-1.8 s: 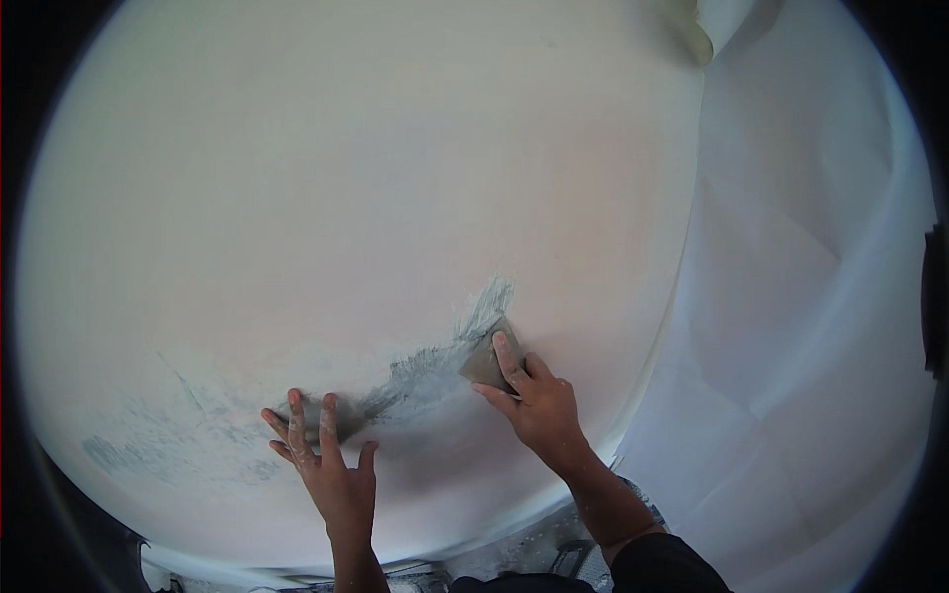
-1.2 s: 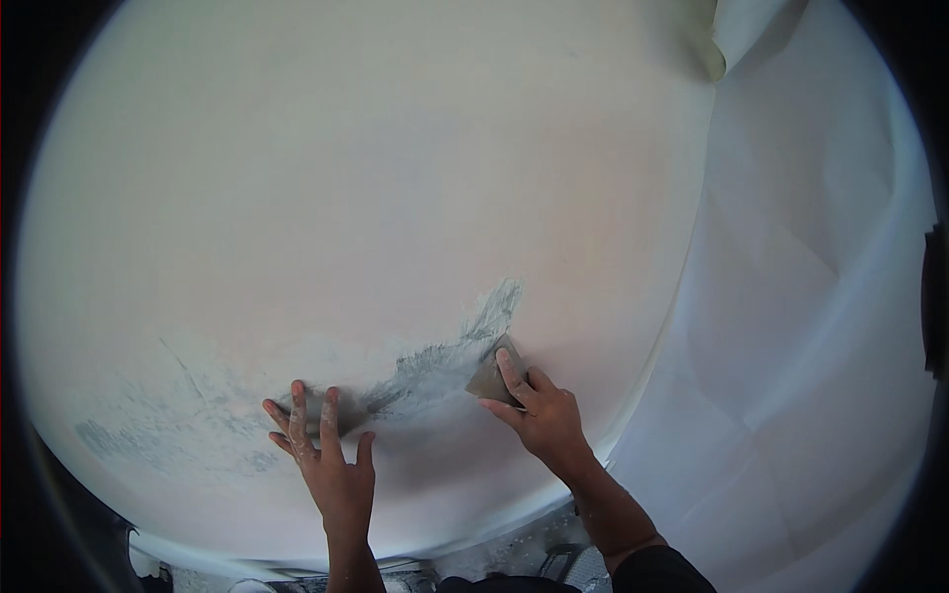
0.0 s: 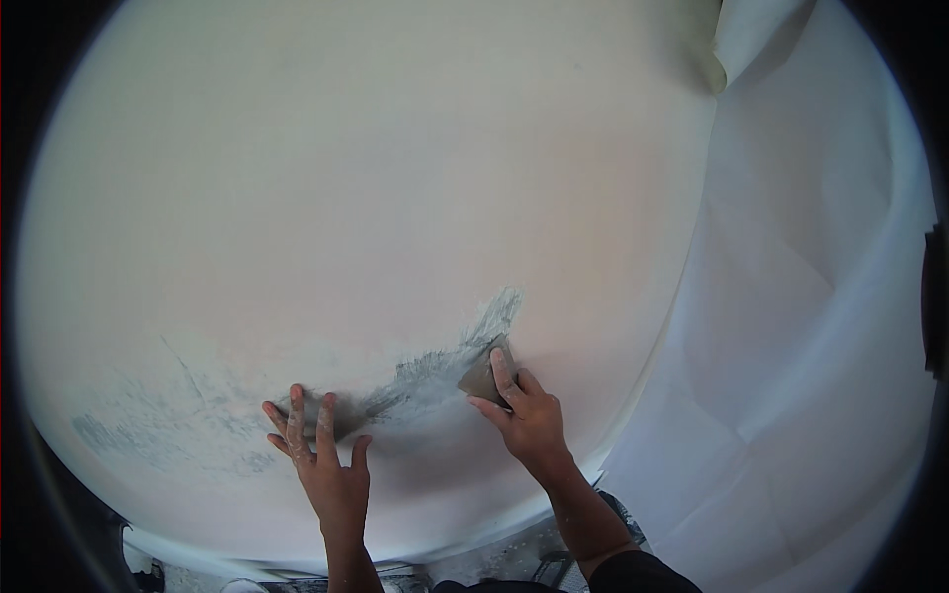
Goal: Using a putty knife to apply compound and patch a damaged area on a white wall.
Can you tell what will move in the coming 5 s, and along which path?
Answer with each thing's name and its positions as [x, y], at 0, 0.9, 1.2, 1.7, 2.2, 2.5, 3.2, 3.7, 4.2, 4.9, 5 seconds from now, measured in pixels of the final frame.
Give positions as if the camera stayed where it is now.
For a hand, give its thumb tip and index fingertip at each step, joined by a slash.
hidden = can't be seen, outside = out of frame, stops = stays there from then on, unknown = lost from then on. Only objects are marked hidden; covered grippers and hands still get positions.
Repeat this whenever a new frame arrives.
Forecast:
flat gray putty scraper: [486, 374] [479, 389] [483, 382] [477, 402] [479, 405] [481, 405] [481, 419] [474, 423] [476, 424] [475, 408] [468, 423]
right hand: [470, 411]/[489, 358] [467, 421]/[485, 370] [468, 419]/[488, 367] [464, 432]/[483, 381] [462, 430]/[482, 381] [463, 426]/[485, 376] [462, 440]/[486, 396] [462, 446]/[484, 399] [458, 443]/[478, 398] stops

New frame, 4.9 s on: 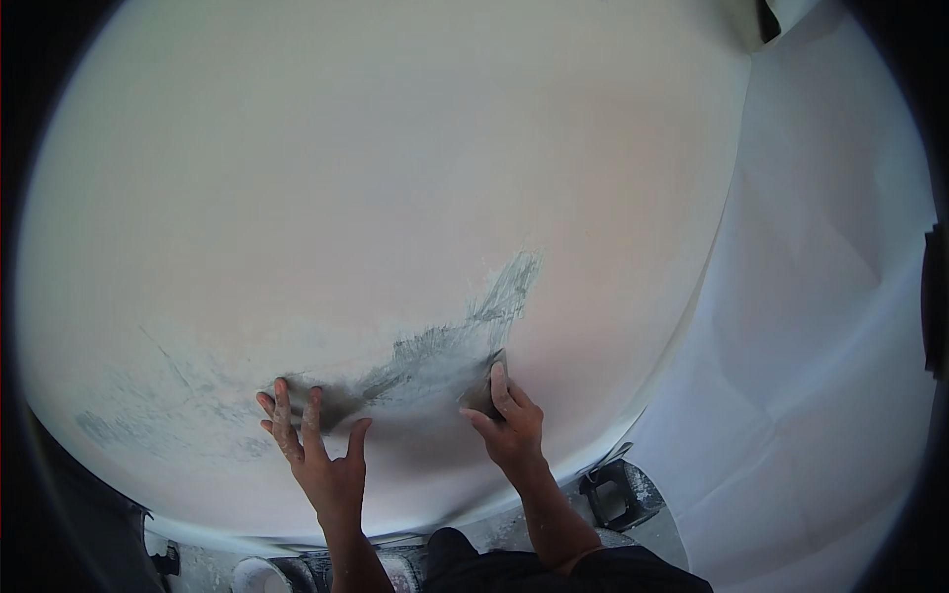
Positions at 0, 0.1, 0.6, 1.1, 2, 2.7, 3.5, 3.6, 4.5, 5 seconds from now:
flat gray putty scraper: [485, 387] [477, 404] [486, 399] [477, 403] [485, 406] [490, 378] [473, 414] [472, 409] [471, 407] [476, 391]
right hand: [458, 416]/[487, 366] [459, 424]/[486, 371] [462, 427]/[489, 372] [466, 425]/[484, 374] [469, 428]/[491, 375] [466, 413]/[496, 356] [455, 441]/[477, 388] [454, 438]/[476, 387] [456, 433]/[479, 385] [461, 423]/[483, 377]

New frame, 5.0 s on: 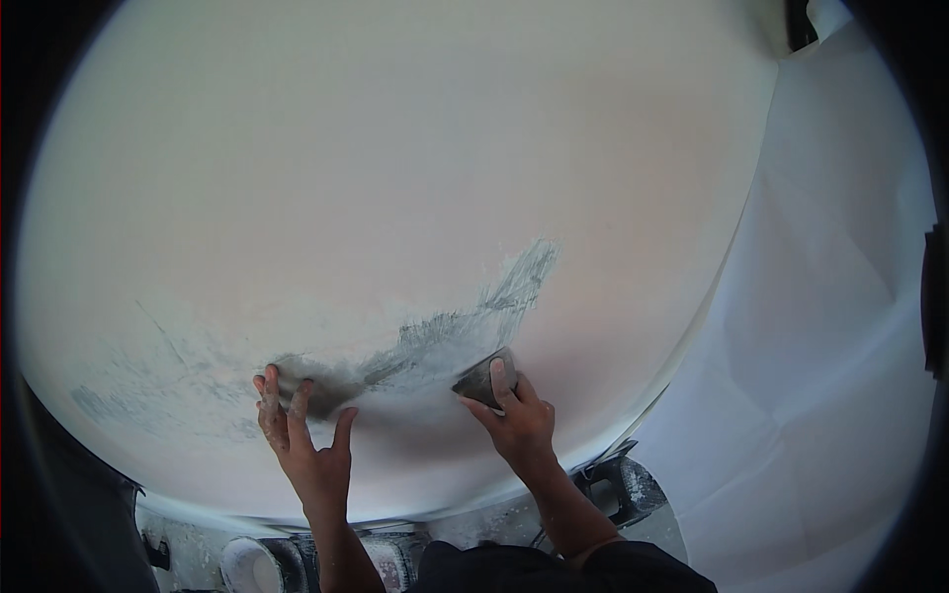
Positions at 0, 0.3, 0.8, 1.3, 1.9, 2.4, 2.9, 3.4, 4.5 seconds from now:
flat gray putty scraper: [482, 381] [485, 383] [494, 381] [500, 385] [506, 365] [516, 353] [521, 345] [512, 363] [498, 440]
left hand: [349, 414]/[309, 384] [349, 416]/[310, 386] [346, 414]/[308, 385] [346, 416]/[307, 385] [343, 413]/[305, 382] [343, 414]/[306, 382] [344, 416]/[307, 384] [343, 414]/[305, 383] [402, 454]/[387, 445]
right hand: [464, 413]/[491, 367] [469, 413]/[493, 367] [476, 411]/[502, 359] [473, 406]/[506, 350] [491, 384]/[522, 329] [490, 383]/[521, 323] [502, 371]/[533, 311] [492, 384]/[526, 326] [485, 465]/[492, 416]

